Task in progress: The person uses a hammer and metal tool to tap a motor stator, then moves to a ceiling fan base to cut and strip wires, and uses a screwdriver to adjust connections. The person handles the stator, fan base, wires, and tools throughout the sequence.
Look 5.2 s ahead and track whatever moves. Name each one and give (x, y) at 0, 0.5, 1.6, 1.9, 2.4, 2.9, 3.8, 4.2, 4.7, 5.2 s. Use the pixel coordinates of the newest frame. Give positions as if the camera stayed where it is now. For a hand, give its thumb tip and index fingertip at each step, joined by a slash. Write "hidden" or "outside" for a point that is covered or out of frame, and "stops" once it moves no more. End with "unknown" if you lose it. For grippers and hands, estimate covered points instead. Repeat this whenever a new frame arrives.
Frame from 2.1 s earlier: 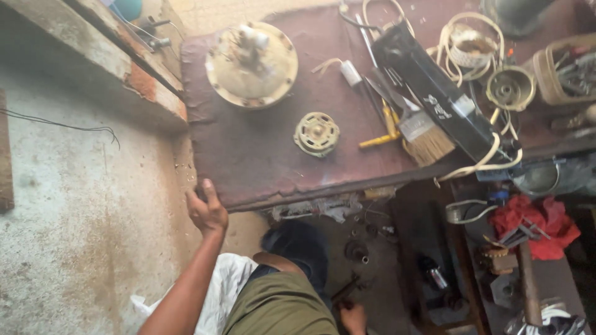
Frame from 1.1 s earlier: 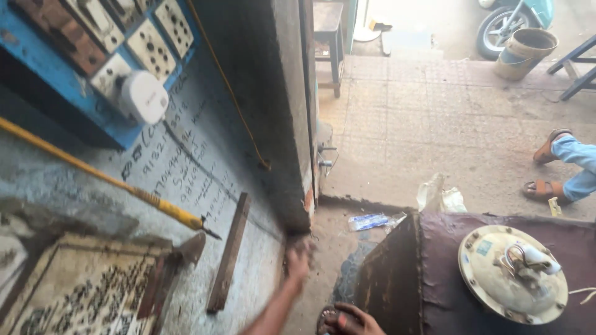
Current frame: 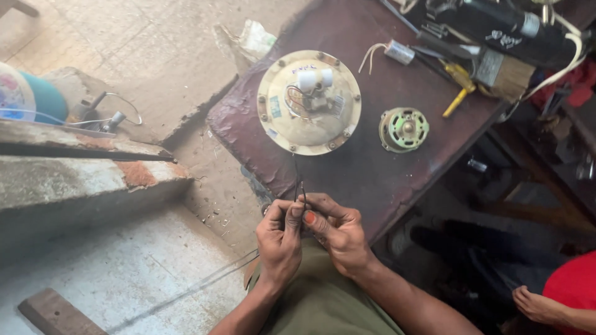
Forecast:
thin black twin test wire: (253, 253) (299, 183) (288, 156) (295, 152) (292, 156) hidden hidden (138, 249) stops
left hand: (296, 208)/(303, 212) (302, 185)/(306, 189) (292, 166)/(294, 171) (299, 161)/(298, 166) (290, 175)/(294, 178) (203, 233)/(209, 237) (293, 117)/(304, 109) (303, 125)/(311, 106) (293, 116)/(305, 110) (311, 121)/(315, 111)
right hand: (309, 218)/(302, 200) (328, 188)/(323, 177) (325, 130)/(324, 125) (325, 130)/(324, 126) (351, 152)/(348, 149) (313, 193)/(312, 193) (338, 204)/(339, 199) (338, 202)/(338, 197) stops

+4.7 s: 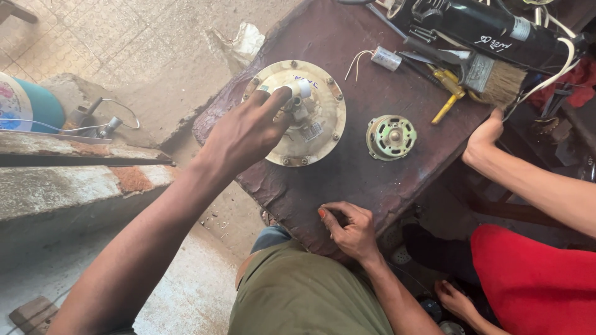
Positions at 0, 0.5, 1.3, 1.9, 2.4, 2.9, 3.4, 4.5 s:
cream ceiling fan motor with capacitor and wires: (293, 114) (295, 114) (287, 112) (289, 113) (289, 111) (289, 110) (288, 108) (278, 112)
left hand: (273, 125)/(285, 119) (289, 131)/(293, 122) (292, 136)/(295, 126) (297, 140)/(296, 129) (301, 145)/(301, 136) (304, 148)/(304, 139) (307, 148)/(307, 140) (276, 142)/(270, 138)
right hand: (321, 212)/(322, 207) (322, 209)/(323, 204) (310, 132)/(308, 139) (311, 152)/(320, 131) (319, 151)/(322, 141) (320, 153)/(320, 142) (320, 157)/(327, 142) (345, 121)/(347, 120)

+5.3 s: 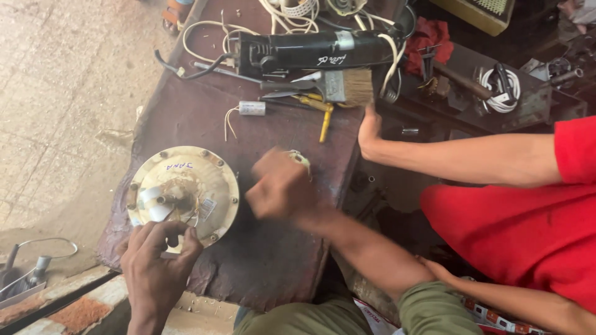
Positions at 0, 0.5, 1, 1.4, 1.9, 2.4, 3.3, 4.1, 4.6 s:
cream ceiling fan motor with capacitor and wires: (183, 198) (185, 200) (185, 200) (182, 201) (183, 200) (186, 197) (192, 187) stops
black angle grinder with white cord: (315, 50) (311, 50) (312, 30) (315, 52) stops
wide paintbrush: (334, 86) (334, 86) (334, 86) (342, 83) (337, 72) (340, 82) (332, 90) stops
yellow-handled scissors: (294, 94) (294, 94) (294, 94) (294, 94) (294, 94) (294, 94) (295, 207) (296, 218) (282, 225)
left hand: (193, 232)/(185, 230) (188, 239)/(178, 236) (188, 239)/(180, 237) (195, 240)/(187, 238) (199, 230)/(193, 229) (201, 222)/(199, 215) (207, 218)/(198, 202) (204, 212)/(200, 205) (211, 208)/(210, 197)
right hand: (260, 183)/(267, 181) (370, 72)/(359, 24) (382, 60)/(368, 20) (347, 105)/(341, 81) (355, 88)/(358, 82) (357, 116)/(363, 98) (315, 238)/(306, 225) (311, 242)/(308, 236) (281, 276)/(294, 245)

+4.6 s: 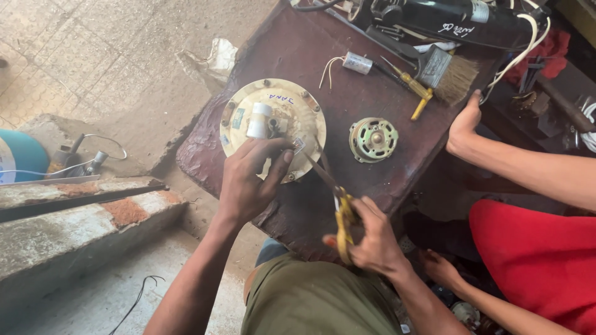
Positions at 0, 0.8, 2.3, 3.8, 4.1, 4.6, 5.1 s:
yellow-handled scissors: (339, 193) (317, 175) (329, 192) stops
left hand: (288, 154)/(289, 144) (290, 158)/(287, 150) (280, 163)/(284, 153) stops
right hand: (327, 241)/(344, 215) (302, 228)/(326, 198) (312, 159)/(324, 155) (303, 171)/(307, 160) (300, 150)/(306, 165) (302, 168)/(304, 161) (309, 156)/(309, 171)

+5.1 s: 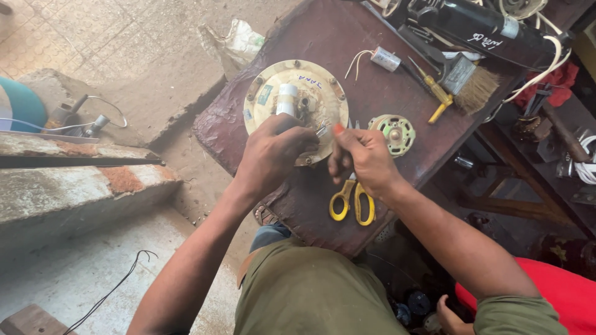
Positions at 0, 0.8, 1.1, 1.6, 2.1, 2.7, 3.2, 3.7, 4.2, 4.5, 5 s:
left hand: (304, 143)/(313, 134) (308, 146)/(314, 136) (307, 146)/(311, 136) (311, 147)/(313, 136) (301, 148)/(310, 139) (301, 149)/(310, 142) (297, 151)/(305, 140) (298, 127)/(299, 118) (297, 121)/(297, 114) (296, 119)/(295, 113) (304, 116)/(302, 115)
right hand: (332, 139)/(329, 155) (328, 151)/(331, 140) (331, 147)/(333, 139) (329, 141)/(333, 135) (326, 157)/(323, 144) (324, 152)/(322, 146) (330, 153)/(331, 148) (358, 148)/(361, 145) (355, 149)/(357, 145) (358, 150)/(359, 147) (434, 102)/(437, 95)

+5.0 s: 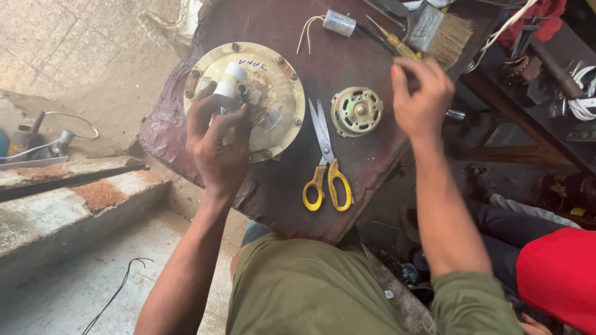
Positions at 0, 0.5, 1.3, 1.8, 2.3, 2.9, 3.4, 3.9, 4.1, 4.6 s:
cream ceiling fan motor with capacitor and wires: (245, 101) (248, 102) (257, 95) (258, 97) (257, 94) (255, 94) (253, 94) (252, 97) stops
yellow tester screwdriver: (394, 41) (393, 34) (305, 125) (305, 124) (305, 119) (301, 113) (299, 112) (295, 116) (297, 116) (309, 120)
left hand: (248, 114)/(245, 113) (252, 113)/(247, 114) (260, 113)/(255, 108) (263, 113)/(255, 109) (260, 111)/(254, 105) (257, 111)/(252, 100) (258, 111)/(251, 100) (259, 110)/(242, 98) (257, 112)/(234, 98) (249, 121)/(238, 113)
right hand: (396, 70)/(398, 61) (389, 43)/(399, 31) (296, 135)/(300, 114) (300, 133)/(300, 113) (293, 132)/(298, 109) (292, 124)/(297, 104) (292, 124)/(294, 105) (289, 130)/(294, 108) (295, 128)/(298, 111) (301, 127)/(304, 117)

